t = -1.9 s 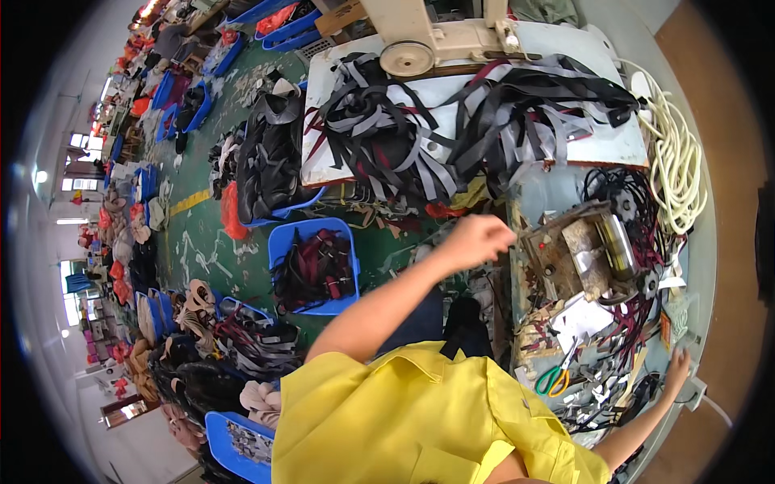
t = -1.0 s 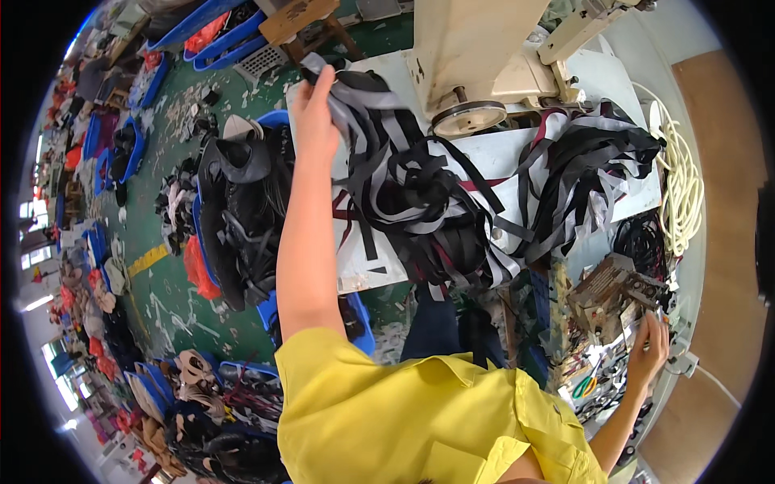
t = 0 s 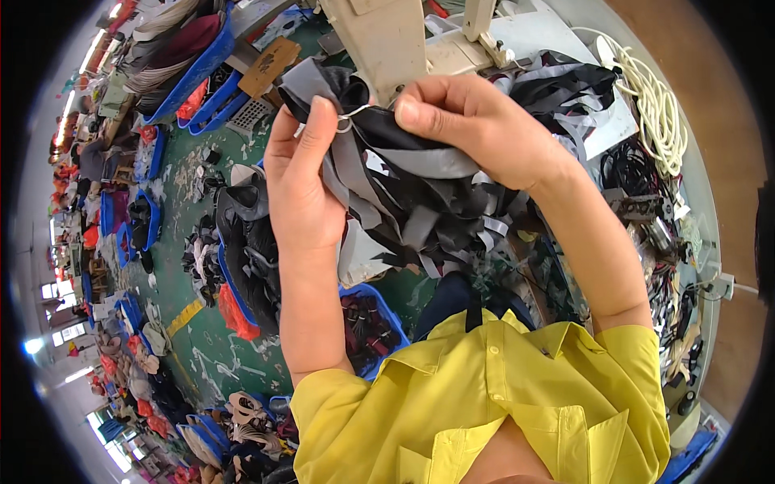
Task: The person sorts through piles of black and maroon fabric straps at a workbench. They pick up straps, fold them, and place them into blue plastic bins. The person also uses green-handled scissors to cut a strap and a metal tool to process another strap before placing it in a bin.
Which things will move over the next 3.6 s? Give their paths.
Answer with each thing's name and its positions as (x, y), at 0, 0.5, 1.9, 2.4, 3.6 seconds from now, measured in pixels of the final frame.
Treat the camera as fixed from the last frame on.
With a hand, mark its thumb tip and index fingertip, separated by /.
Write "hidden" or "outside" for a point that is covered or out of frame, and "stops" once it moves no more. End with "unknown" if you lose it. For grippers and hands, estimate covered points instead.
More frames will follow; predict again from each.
bundle of black and grey straps: (406, 175) (398, 182) (414, 207) (445, 189) (423, 183)
left hand: (313, 105)/(329, 84) (281, 108)/(297, 99) (229, 128)/(237, 127) (257, 102)/(286, 91) (374, 86)/(398, 75)
right hand: (398, 109)/(395, 132) (439, 136)/(429, 125) (656, 137)/(642, 123) (629, 146)/(627, 138) (414, 109)/(418, 101)

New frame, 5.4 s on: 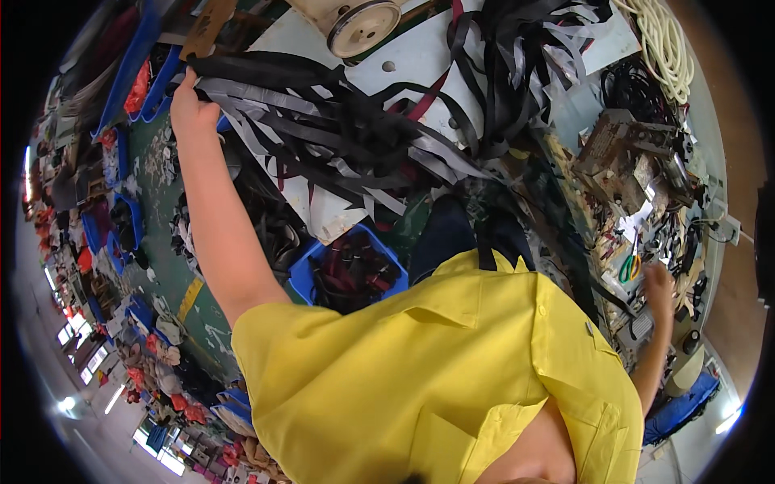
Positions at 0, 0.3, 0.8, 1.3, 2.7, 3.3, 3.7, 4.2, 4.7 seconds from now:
bundle of black and grey straps: (333, 127) (319, 110) (363, 106) (334, 125) (353, 135) (356, 153) (355, 147) (362, 147) (374, 123)
long black strap: hidden hidden hidden hidden hidden (279, 68) (272, 52) outside outside
left hand: (194, 61)/(202, 56) (165, 40)/(172, 37) (171, 73)/(172, 76) (165, 89)/(170, 97) (198, 84)/(199, 68) (217, 87)/(231, 72) (209, 83)/(225, 79) (214, 45)/(223, 41) outside
right hand: (649, 279)/(651, 276) (448, 147)/(452, 124) (594, 109)/(579, 101) (518, 96)/(500, 98) (533, 109)/(531, 75) (287, 54)/(289, 82) (298, 34)/(295, 69) outside unknown

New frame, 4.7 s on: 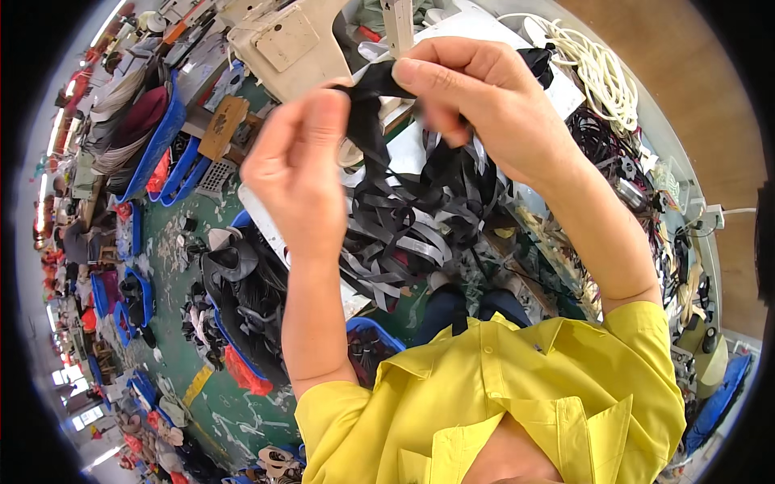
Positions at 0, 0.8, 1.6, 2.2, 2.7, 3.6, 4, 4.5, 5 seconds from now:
long black strap: (369, 103) (222, 333) outside (411, 482) (571, 421) (473, 389) (438, 418) (490, 413) (541, 390)
right hand: (408, 68)/(399, 90) (479, 64)/(483, 47) (338, 347)/(312, 336) (516, 454)/(501, 457) (632, 417)/(616, 427) (674, 183)/(669, 192) (668, 218)/(663, 227) (696, 256)/(692, 259) (567, 366)/(536, 347)

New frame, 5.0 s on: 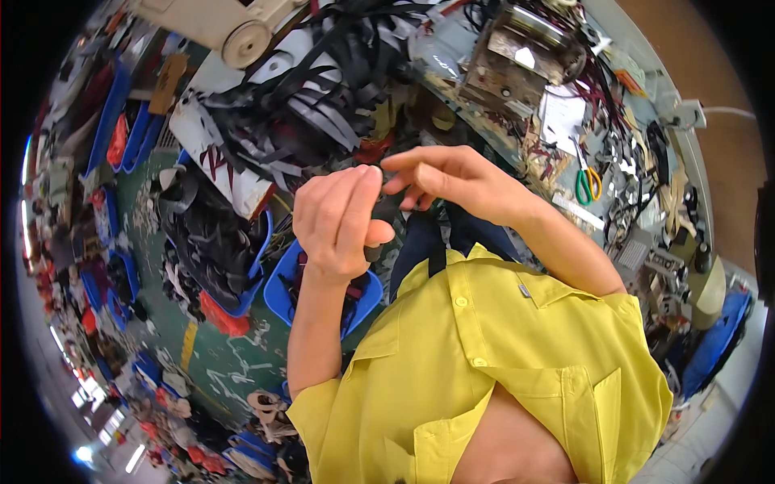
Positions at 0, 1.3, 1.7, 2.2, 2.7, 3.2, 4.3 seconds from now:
long black strap: (385, 212) (561, 128) (561, 140) (562, 100) (582, 137) (579, 120) (531, 115)
scissors with green and yellow handles: (586, 178) (586, 178) (587, 174) (587, 187) (550, 176) (557, 180) (593, 178)
left hand: (388, 225)/(367, 168) (545, 155)/(545, 128) (549, 137)/(557, 128) (560, 110)/(561, 94) (581, 136)/(574, 125) (582, 129)/(580, 118) (521, 99)/(520, 90)
right hand: (424, 175)/(392, 166) (570, 145)/(592, 89) (586, 173)/(590, 165) (590, 196)/(602, 188) (576, 220)/(574, 168) (562, 179)/(570, 180) (540, 99)/(537, 105)

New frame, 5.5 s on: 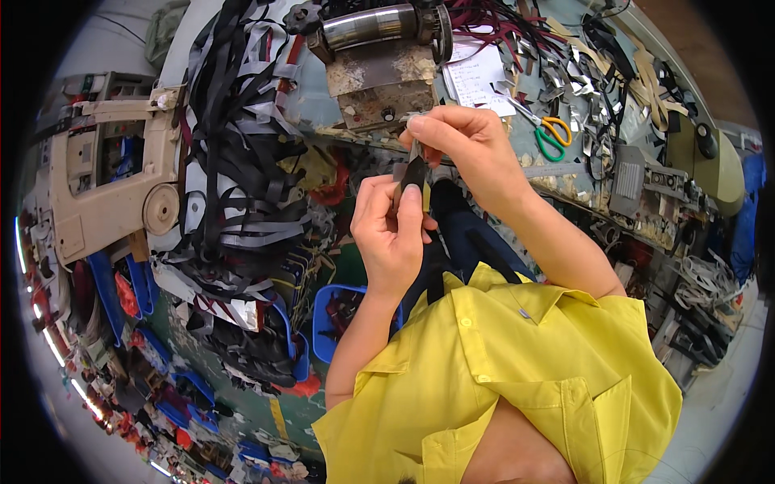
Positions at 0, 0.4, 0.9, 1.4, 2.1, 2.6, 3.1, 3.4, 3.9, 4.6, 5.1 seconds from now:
long black strap: (412, 175) (393, 144) (384, 162) (393, 245) (400, 295) (402, 284) (459, 202) (427, 257) (410, 266) (425, 260) (436, 254)
grey backing strip: hidden hidden hidden hidden (407, 380) (419, 339) (451, 360) (472, 356) (404, 304) (444, 355) (475, 370)
left hand: (412, 188)/(418, 193) (390, 137)/(405, 151) (399, 229)/(409, 240) (413, 332)/(402, 323) (409, 385)/(393, 373) (412, 388)/(413, 392) (433, 443)/(439, 448) (451, 466)/(454, 469) (417, 329)/(394, 315) (433, 399)/(430, 395) (454, 455)/(457, 455)
right hand: (417, 123)/(410, 143) (420, 81)/(414, 81) (442, 112)/(437, 121) (371, 137)/(363, 151) (379, 152)/(371, 169) (380, 174)/(371, 192) unknown

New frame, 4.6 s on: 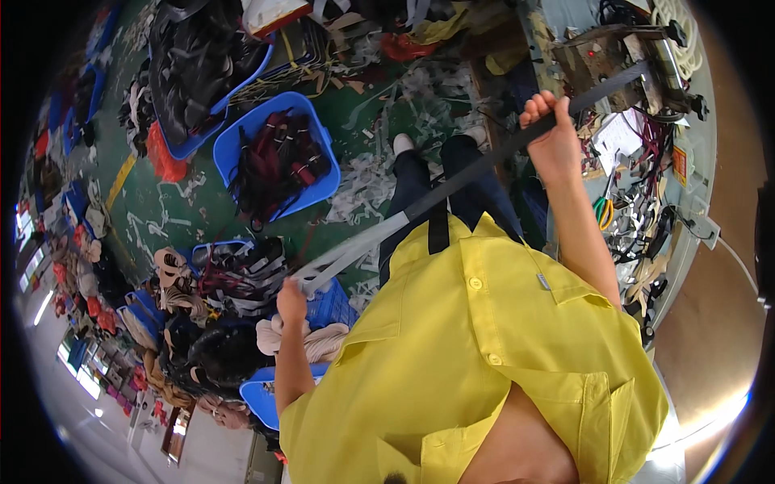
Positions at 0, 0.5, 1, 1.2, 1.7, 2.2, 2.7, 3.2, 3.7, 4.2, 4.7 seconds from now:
long black strap: (490, 160) (495, 167) (568, 112) (569, 116) (607, 94) (618, 79) (631, 67) hidden hidden hidden hidden
grey backing strip: (345, 254) (338, 295) hidden hidden hidden hidden hidden hidden hidden hidden hidden
left hand: (296, 285)/(295, 279) (253, 359)/(255, 361) (253, 311)/(248, 306) (394, 221)/(381, 208) (597, 118)/(589, 135) (611, 94)/(608, 112) (628, 70)/(624, 89) outside outside outside unknown
right hand: (567, 101)/(543, 95) (578, 104)/(557, 98) (553, 109)/(531, 112) (526, 134)/(503, 141) (550, 212)/(543, 180) (659, 60)/(639, 64) (715, 120)/(709, 114) (626, 140)/(625, 137) outside unknown

